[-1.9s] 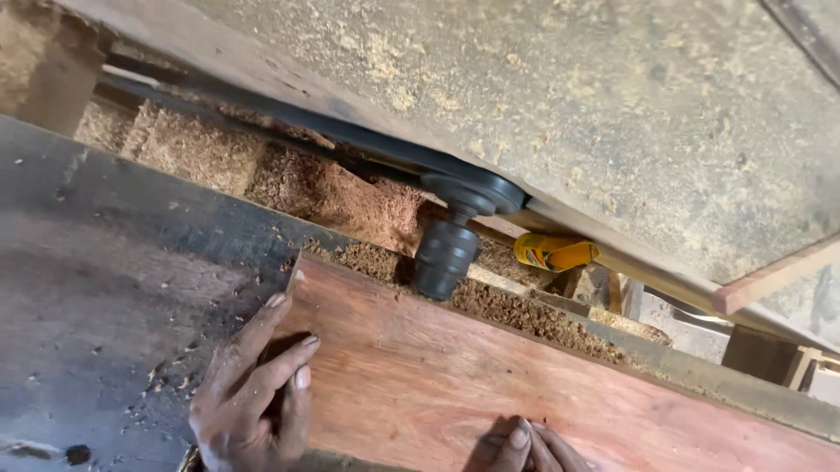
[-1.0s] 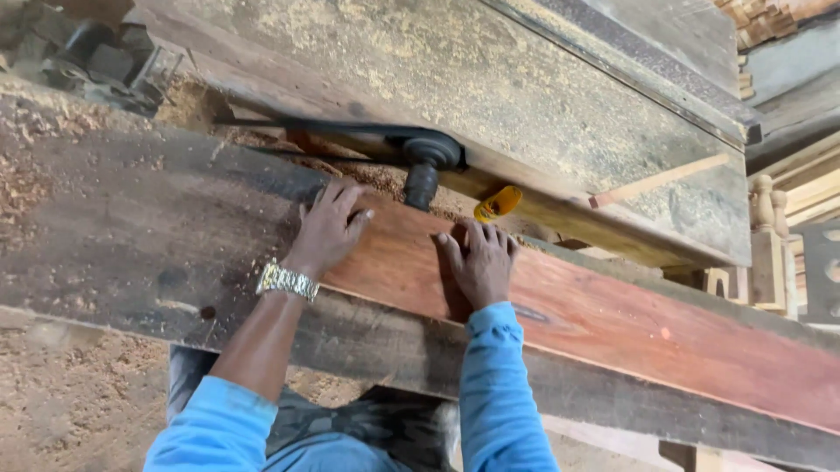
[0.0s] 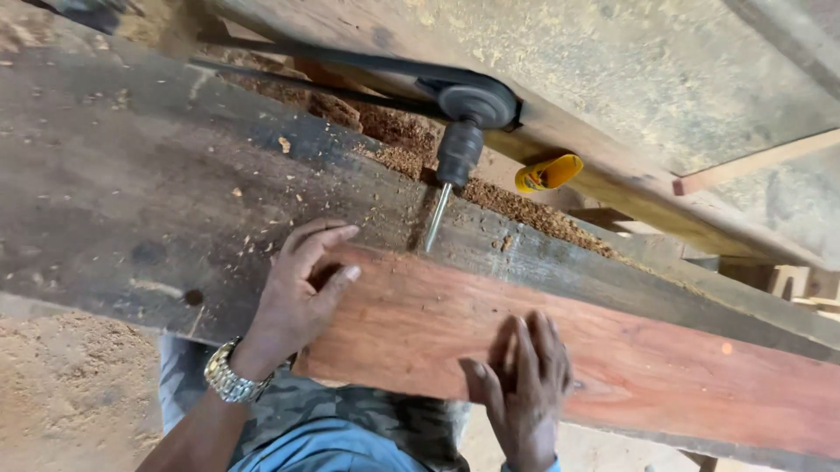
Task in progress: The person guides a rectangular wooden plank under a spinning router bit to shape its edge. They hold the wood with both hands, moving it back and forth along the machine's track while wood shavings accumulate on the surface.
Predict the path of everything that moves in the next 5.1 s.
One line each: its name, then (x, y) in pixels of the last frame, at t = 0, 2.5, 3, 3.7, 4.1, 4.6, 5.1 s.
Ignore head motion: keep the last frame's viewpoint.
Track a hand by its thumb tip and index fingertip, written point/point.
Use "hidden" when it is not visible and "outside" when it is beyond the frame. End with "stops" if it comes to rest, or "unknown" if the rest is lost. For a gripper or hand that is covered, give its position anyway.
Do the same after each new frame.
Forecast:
long reddish wooden plank: (591, 363) (511, 335) (514, 327) (513, 323) (511, 322) (513, 318) (515, 314)
left hand: (356, 272)/(353, 232) (357, 291)/(362, 278) (361, 284)/(367, 268) (364, 275)/(370, 260) (365, 271)/(372, 258) (369, 271)/(374, 257) (371, 262)/(375, 252)
right hand: (484, 359)/(523, 322) (520, 402)/(536, 392) (523, 387)/(537, 377) (525, 382)/(539, 374) (524, 379)/(538, 371) (515, 377)/(522, 365) (526, 360)/(537, 351)

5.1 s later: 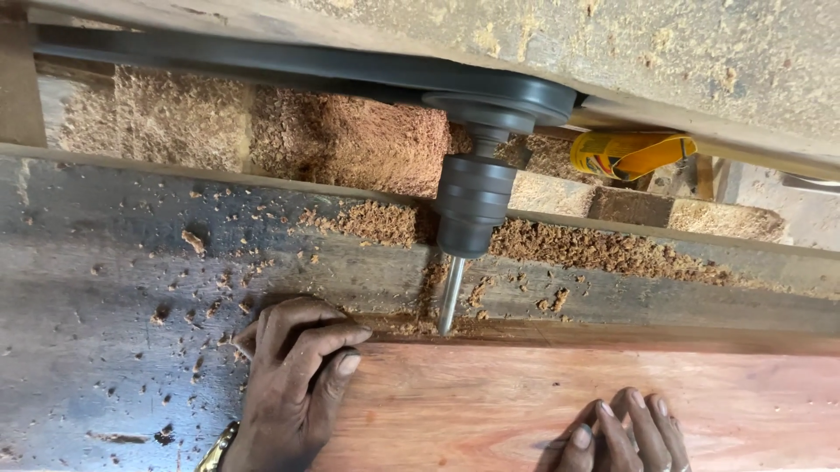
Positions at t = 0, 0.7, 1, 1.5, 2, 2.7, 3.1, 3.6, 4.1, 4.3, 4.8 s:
long reddish wooden plank: (575, 393) (577, 399) (584, 402) (585, 397) (592, 391) (599, 382) (630, 414) (699, 461) outside (626, 432) (586, 404)
left hand: (356, 355)/(361, 335) (359, 345)/(366, 322) (361, 339)/(369, 315) (366, 327)/(372, 303) (371, 307)/(378, 285) (376, 284)/(385, 259) (358, 286)/(363, 260) (330, 316)/(339, 287) (303, 408)/(296, 357) outside/(279, 433) (320, 429)/(308, 418)
right hand: (590, 425)/(605, 406) (598, 421)/(609, 406) (608, 424)/(610, 404) (608, 417)/(607, 403) (612, 408)/(611, 394) (628, 398)/(630, 379) (600, 371)/(639, 354) (551, 347)/(608, 315) (565, 382)/(596, 342) (654, 344)/(673, 323) (657, 350)/(661, 340)

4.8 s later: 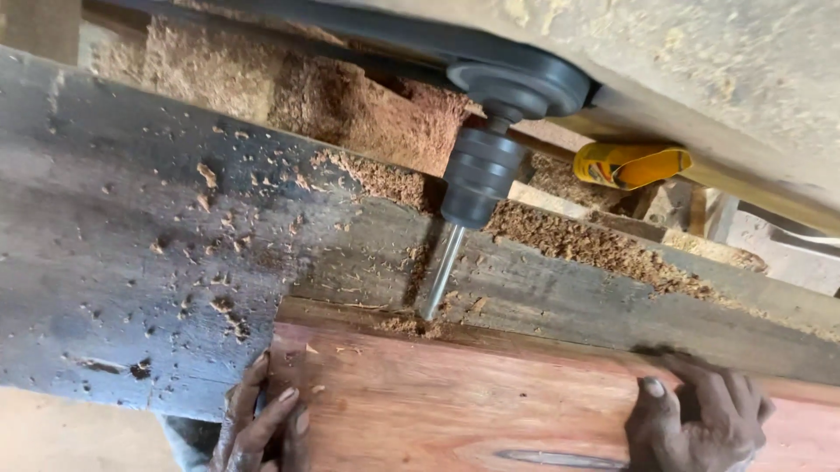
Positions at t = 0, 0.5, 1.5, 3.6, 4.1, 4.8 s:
long reddish wooden plank: (571, 413) (552, 415) (545, 414) (578, 410) stops
left hand: (298, 405)/(289, 392) (278, 416)/(272, 392) (272, 412)/(262, 391) (277, 385)/(274, 372) (275, 383)/(275, 369) (277, 377)/(276, 365)
right hand: (646, 371)/(650, 362) (637, 388)/(665, 372) (638, 385)/(660, 378) (581, 423)/(586, 419) (596, 434)/(593, 429) (601, 428)/(601, 425)

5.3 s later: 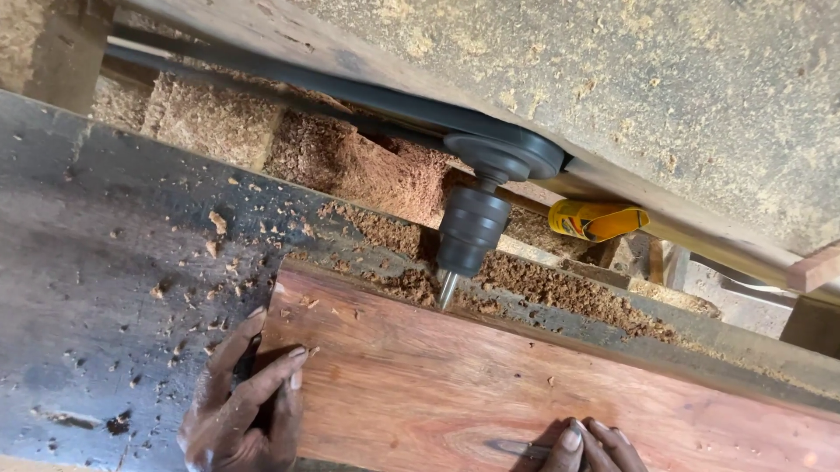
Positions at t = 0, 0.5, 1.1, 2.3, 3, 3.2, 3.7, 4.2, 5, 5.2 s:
long reddish wooden plank: (558, 400) (558, 400) (563, 401) outside outside outside (575, 424) (569, 414) stops
left hand: (292, 370)/(295, 354) (290, 367)/(296, 354) (293, 366)/(296, 352) (316, 371)/(318, 315) (246, 423)/(255, 375) (233, 421)/(253, 372) (236, 412)/(260, 388) (254, 408)/(263, 389) stops

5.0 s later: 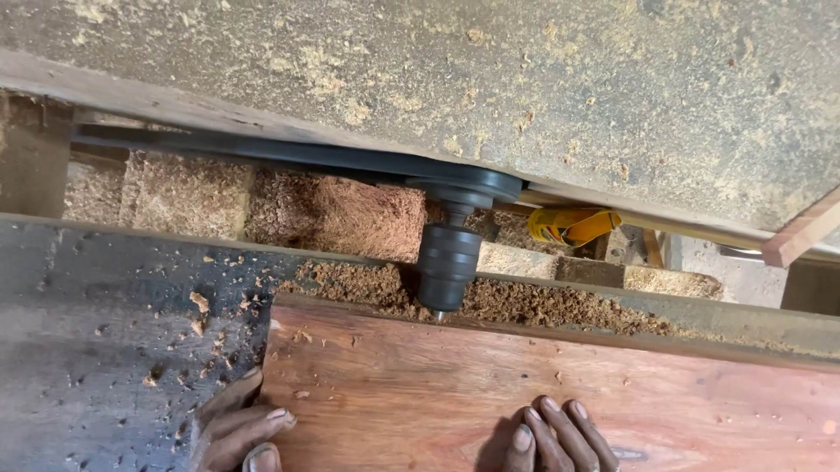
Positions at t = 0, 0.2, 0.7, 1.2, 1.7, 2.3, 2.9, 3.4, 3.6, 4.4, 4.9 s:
long reddish wooden plank: (564, 393) (565, 391) (568, 394) (583, 391) outside outside outside (541, 457) (534, 447) (527, 446) (525, 447)
left hand: (270, 435)/(275, 415) (272, 435)/(276, 413) (277, 434)/(279, 412) (274, 415)/(285, 397) (332, 378)/(321, 342) (365, 334)/(347, 290) (343, 395)/(342, 367) (331, 416)/(328, 397) (331, 425)/(327, 407) (331, 421)/(329, 400) (329, 416)/(325, 398)
right hand: (529, 424)/(532, 418) (531, 423)/(533, 417) (531, 420)/(534, 417) (534, 410)/(538, 408) (533, 423)/(543, 411) (525, 367)/(570, 330) (512, 412)/(547, 372) (509, 429)/(544, 389) (510, 432)/(545, 393) (509, 424)/(544, 390) (510, 424)/(541, 387)

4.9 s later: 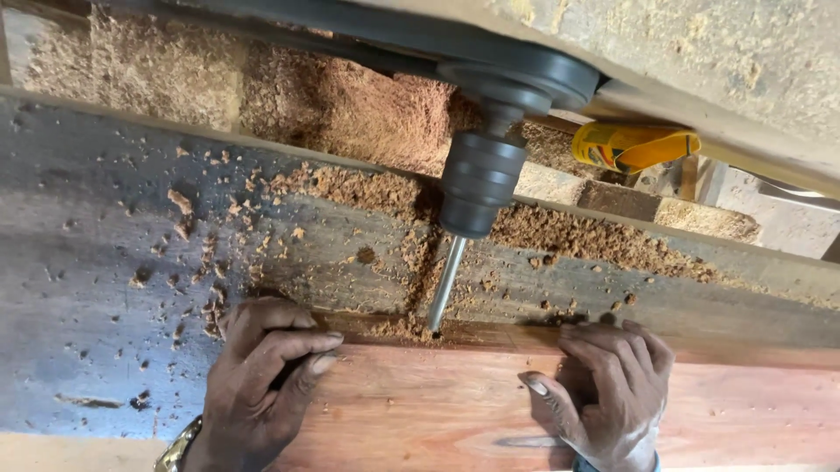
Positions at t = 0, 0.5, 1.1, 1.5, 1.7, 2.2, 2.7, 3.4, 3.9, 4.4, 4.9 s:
long reddish wooden plank: (551, 409) (558, 409) (563, 413) (579, 419) (571, 412) (574, 405) (581, 395) (588, 387) (590, 381) (593, 377) (630, 409)
left hand: (335, 358)/(330, 338) (341, 345)/(336, 329) (347, 342)/(340, 322) (345, 336)/(342, 315) (346, 333)/(343, 315) (350, 317)/(347, 298) (361, 301)/(357, 285) (369, 281)/(371, 264) (373, 270)/(374, 256) (377, 261)/(377, 250) (379, 260)/(385, 237)
right hand: (531, 377)/(570, 342) (537, 365)/(574, 334) (548, 363)/(587, 330) (655, 455)/(670, 413) (637, 462)/(642, 422) (639, 434)/(630, 408) (653, 421)/(635, 400) (662, 415)/(644, 395) (656, 400)/(651, 390) (657, 393)/(655, 383) (655, 394)/(661, 379)

